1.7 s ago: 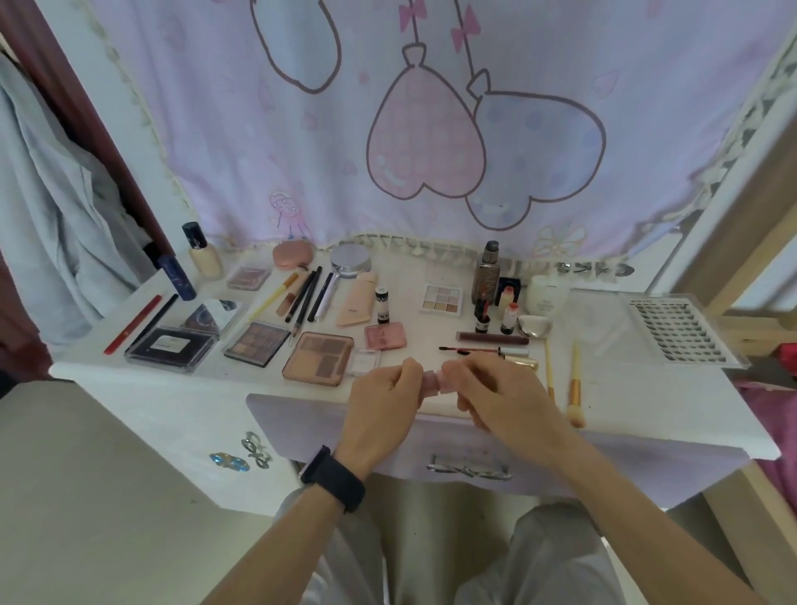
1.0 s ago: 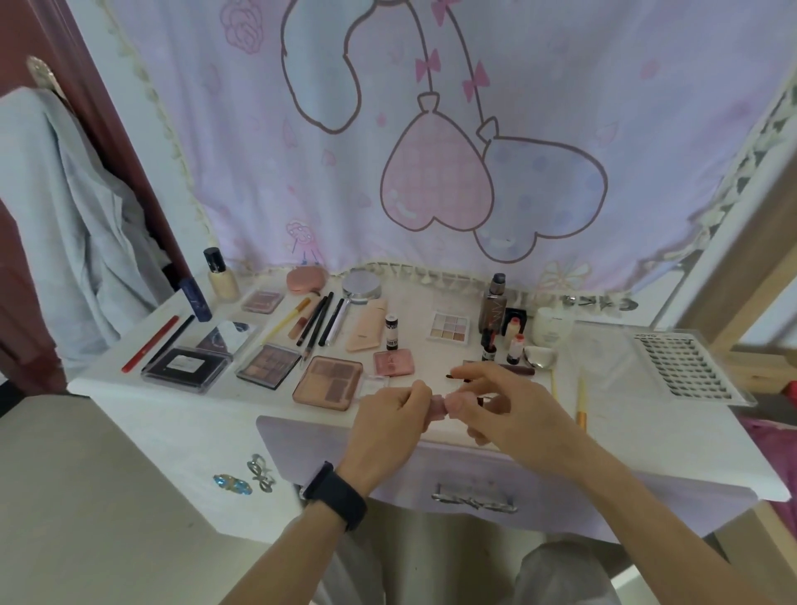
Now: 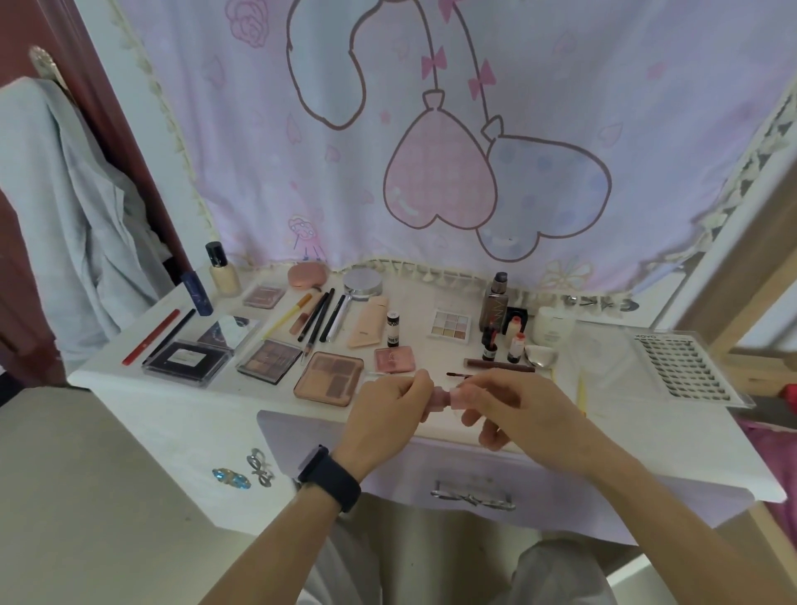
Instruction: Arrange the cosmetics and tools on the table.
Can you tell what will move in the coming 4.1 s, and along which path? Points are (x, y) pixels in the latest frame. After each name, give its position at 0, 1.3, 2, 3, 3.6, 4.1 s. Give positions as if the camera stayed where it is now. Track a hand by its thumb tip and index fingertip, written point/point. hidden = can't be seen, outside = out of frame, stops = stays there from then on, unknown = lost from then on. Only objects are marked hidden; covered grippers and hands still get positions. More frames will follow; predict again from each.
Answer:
pink lip gloss tube: (437, 399) (430, 395) (433, 406) (418, 394) (405, 352) (435, 351)
pink lip gloss cap with wand: (460, 398) (461, 395) (468, 407) (487, 391) (504, 350) (521, 339)
left hand: (424, 369)/(427, 420) (423, 370)/(411, 416) (424, 378)/(423, 431) (407, 373)/(427, 407) (397, 328)/(431, 356) (453, 354)/(442, 358)
right hand: (458, 388)/(451, 388) (456, 389)/(446, 389) (452, 409)/(454, 385) (482, 412)/(478, 390) (513, 364)/(508, 344) (522, 331)/(515, 332)

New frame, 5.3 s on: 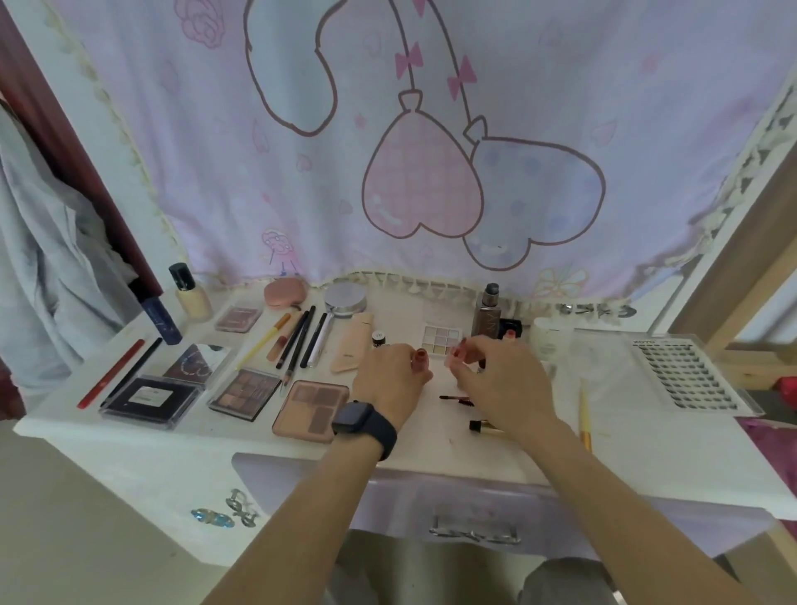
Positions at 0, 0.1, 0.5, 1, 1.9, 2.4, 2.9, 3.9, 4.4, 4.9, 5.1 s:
white lip tint bottle: (379, 342) (379, 342) (379, 342) (379, 342) (380, 354) (405, 357) (452, 475) (472, 465) (489, 458) (507, 411) (511, 399)
black and white lip tint cap with wand: (379, 336) (379, 336) (379, 336) (379, 336) (378, 339) (386, 362) (433, 467) (424, 452) (412, 423) (419, 382) (428, 377)
left hand: (427, 361)/(411, 371) (427, 360)/(413, 373) (431, 348)/(421, 363) (432, 343)/(419, 359) (377, 430)/(373, 431) (386, 430)/(384, 413) (426, 461)/(431, 467) (426, 424)/(423, 468) (415, 424)/(421, 427) (424, 385)/(425, 373) (440, 377)/(429, 367)
right hand: (451, 349)/(456, 351) (445, 347)/(452, 347) (445, 347)/(453, 351) (445, 350)/(454, 358) (367, 341)/(368, 312) (412, 347)/(408, 347) (462, 476)/(453, 502) (491, 478)/(480, 457) (501, 477)/(486, 458) (509, 427)/(499, 410) (507, 410)/(504, 394)

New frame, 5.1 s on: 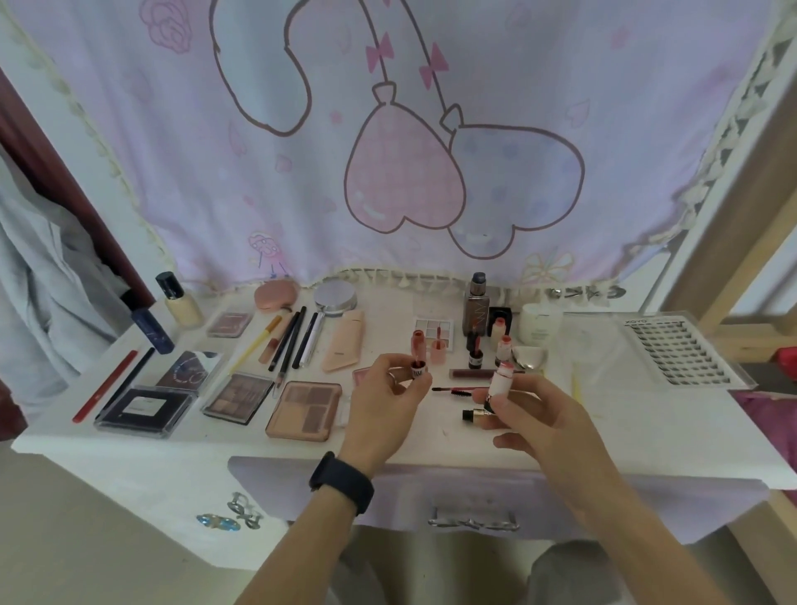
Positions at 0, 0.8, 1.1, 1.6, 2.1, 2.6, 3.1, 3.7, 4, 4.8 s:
white lip tint bottle: (499, 385) (513, 396) (475, 409) (406, 368) (418, 361) (418, 363) stops
black and white lip tint cap with wand: (418, 369) (441, 366) stops
pink blush compact: (361, 377) (361, 377) (361, 377) (361, 377) (361, 377) (361, 377) (361, 377) (368, 358) (369, 413) (422, 453)
left hand: (428, 369)/(417, 359) (446, 360)/(431, 351) (468, 401)/(466, 387) (416, 364)/(410, 360) (430, 354)/(417, 352) (428, 359)/(409, 348) (351, 384)/(350, 362) (380, 361)/(365, 336) (387, 430)/(378, 382) (405, 440)/(421, 431)
right hand: (495, 397)/(492, 382) (503, 416)/(508, 396) (469, 426)/(493, 399) (499, 434)/(513, 409) (566, 416)/(579, 405) (524, 425)/(528, 409) (393, 444)/(390, 427) (385, 453)/(382, 432) (415, 398)/(406, 390) (447, 464)/(432, 444)

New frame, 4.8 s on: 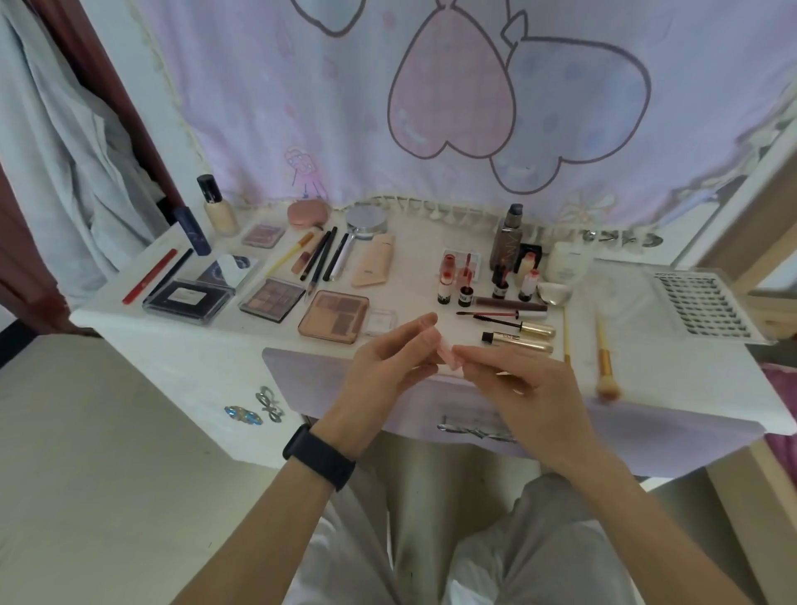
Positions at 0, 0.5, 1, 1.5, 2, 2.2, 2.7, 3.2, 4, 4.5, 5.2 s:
pink blush compact: (446, 353) (442, 356) (451, 361) (455, 362) (454, 348) (462, 342) (466, 334) (468, 336) (467, 328) (457, 324) (455, 336)
left hand: (434, 336)/(446, 336) (440, 339)/(440, 325) (454, 354)/(450, 347) (460, 348)/(462, 351) (455, 327)/(462, 339) (455, 320)/(460, 330) (466, 350)/(463, 311) (466, 358)/(466, 318) (466, 343)/(468, 308) (454, 332)/(461, 308) (457, 327)/(465, 329)
right hand: (468, 364)/(457, 344) (456, 365)/(454, 343) (446, 392)/(456, 336) (454, 389)/(451, 322) (459, 370)/(456, 309) (454, 348)/(462, 312) (479, 314)/(466, 314) (482, 353)/(464, 310) (467, 331)/(464, 300) (460, 323)/(455, 292) (452, 355)/(443, 301)

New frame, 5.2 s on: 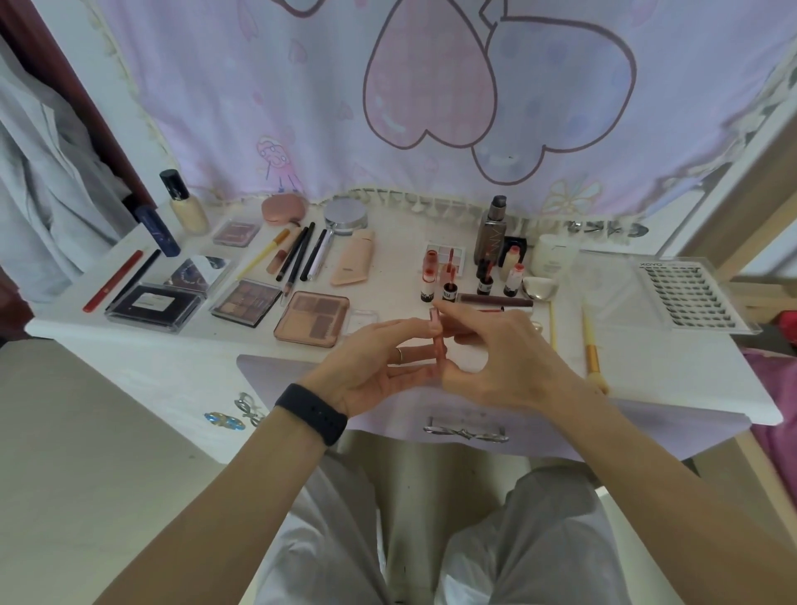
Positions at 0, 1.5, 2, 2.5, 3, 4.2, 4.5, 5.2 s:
pink blush compact: (437, 339) (405, 306) (406, 319) (419, 344) (423, 348) stops
small clear compact with white powder: (361, 321) (361, 321) (361, 321) (361, 321) (361, 321) (361, 321) (361, 321) (332, 303)
left hand: (440, 329)/(448, 330) (393, 291)/(414, 299) (389, 302)/(418, 311) (443, 365)/(418, 308) (443, 356)/(407, 326) (432, 362)/(415, 325) (348, 337)/(345, 313) (302, 307)/(311, 296)
right hand: (435, 360)/(425, 302) (443, 305)/(439, 283) (467, 272)/(456, 272) (465, 287)/(460, 294) (477, 285)/(473, 278) (452, 370)/(457, 359) (416, 348)/(416, 323) (337, 305)/(344, 288)

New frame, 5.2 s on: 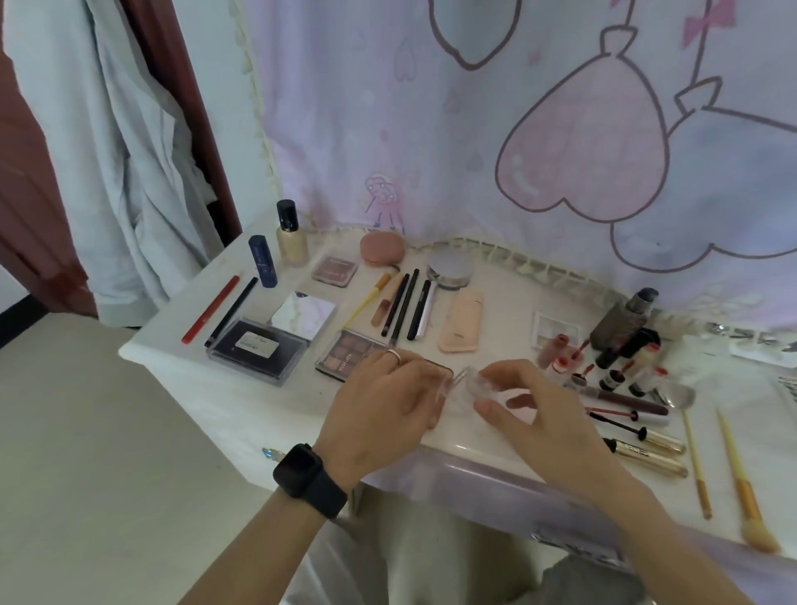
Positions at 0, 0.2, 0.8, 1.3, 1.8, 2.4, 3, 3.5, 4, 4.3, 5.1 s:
small clear compact with white powder: (463, 388) (465, 364) (489, 364) (498, 425) (503, 426) stops
peach cosmetic tube: (462, 322) (462, 322) (462, 322) (462, 322) (462, 322) (462, 322) (462, 323) (471, 313) (503, 353) (513, 375) (469, 372)
peach tube cap: (470, 294) (470, 294) (470, 294) (470, 294) (470, 294) (470, 294) (474, 291) (488, 282) (550, 341) (558, 358) (552, 350)
left hand: (434, 390)/(442, 376) (459, 379)/(459, 343) (467, 349)/(482, 340) (524, 443)/(484, 399) (532, 447)/(486, 415) (528, 440)/(487, 412) (430, 328)/(426, 308) (428, 316)/(429, 301) (507, 382)/(500, 323) (538, 397)/(503, 357) (470, 342)/(482, 392)
right hand: (477, 397)/(481, 375) (481, 374)/(482, 356) (543, 333)/(518, 343) (527, 368)/(511, 367) (525, 379)/(511, 370) (536, 377)/(516, 363) (469, 304)/(478, 277) (466, 294)/(498, 277) (558, 321)/(545, 328) (571, 337)/(552, 374) (585, 362)/(568, 342)

